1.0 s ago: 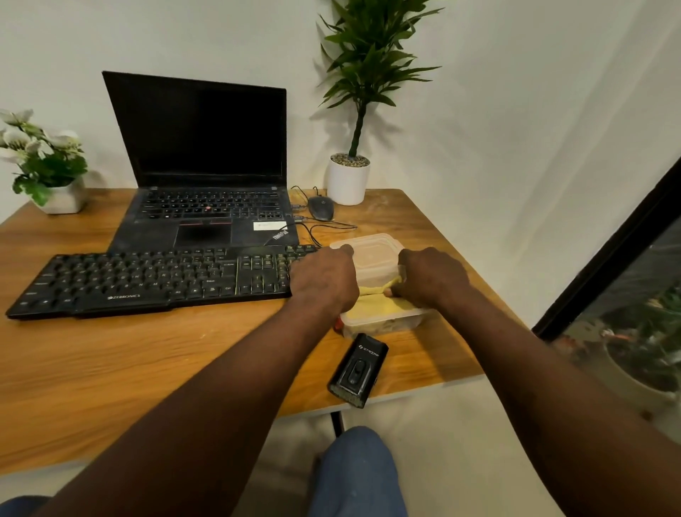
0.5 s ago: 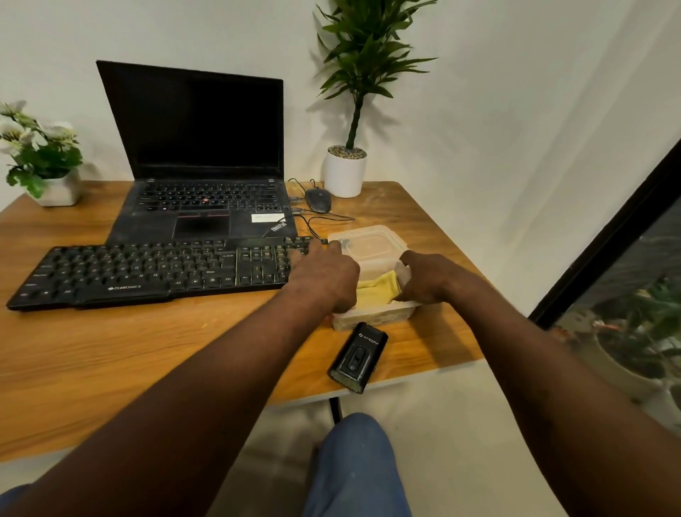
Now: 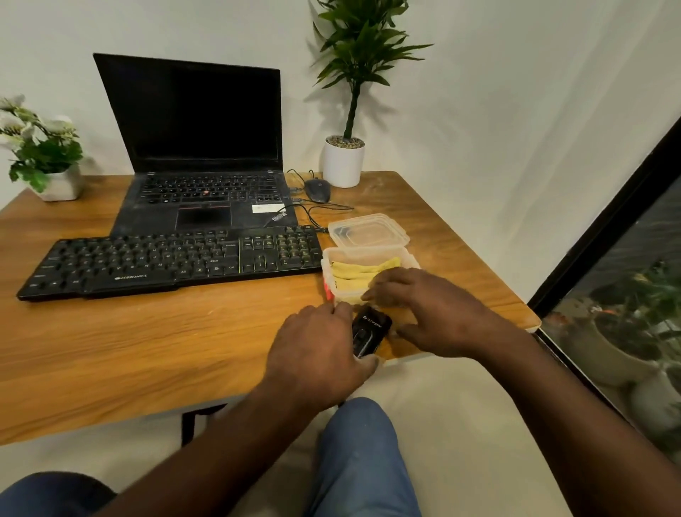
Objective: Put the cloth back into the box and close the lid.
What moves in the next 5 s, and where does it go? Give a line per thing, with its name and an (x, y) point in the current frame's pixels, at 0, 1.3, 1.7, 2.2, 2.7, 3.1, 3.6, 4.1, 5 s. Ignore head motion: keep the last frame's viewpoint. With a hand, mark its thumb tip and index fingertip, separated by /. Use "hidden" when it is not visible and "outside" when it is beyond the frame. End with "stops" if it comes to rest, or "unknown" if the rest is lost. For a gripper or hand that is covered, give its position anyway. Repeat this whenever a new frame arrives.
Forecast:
small black device: (367, 333) (372, 281) (372, 281) (372, 281) (372, 281) (372, 281) (372, 281) (372, 281) (370, 270)
translucent plastic box: (367, 277) (367, 277) (367, 277) (367, 277) (367, 277) (372, 297) (372, 300) (374, 302) (371, 280)
translucent plastic lid: (368, 231) (378, 225) (369, 232) (372, 248) (372, 265) (371, 268) (372, 272) (374, 277) (370, 262)
left hand: (385, 353)/(351, 311) (378, 248)/(363, 245) (338, 229)/(336, 232) (306, 268)/(317, 233) (338, 266)/(329, 260) (330, 267)/(324, 241) (330, 270)/(324, 245) (334, 273)/(321, 246) (359, 286)/(339, 251)
right hand: (389, 325)/(360, 291) (392, 215)/(398, 222) (400, 232)/(400, 219) (424, 252)/(421, 236) (427, 269)/(422, 271) (427, 278)/(428, 272) (423, 272)/(425, 266) (423, 283)/(414, 259) (403, 280)/(412, 257)

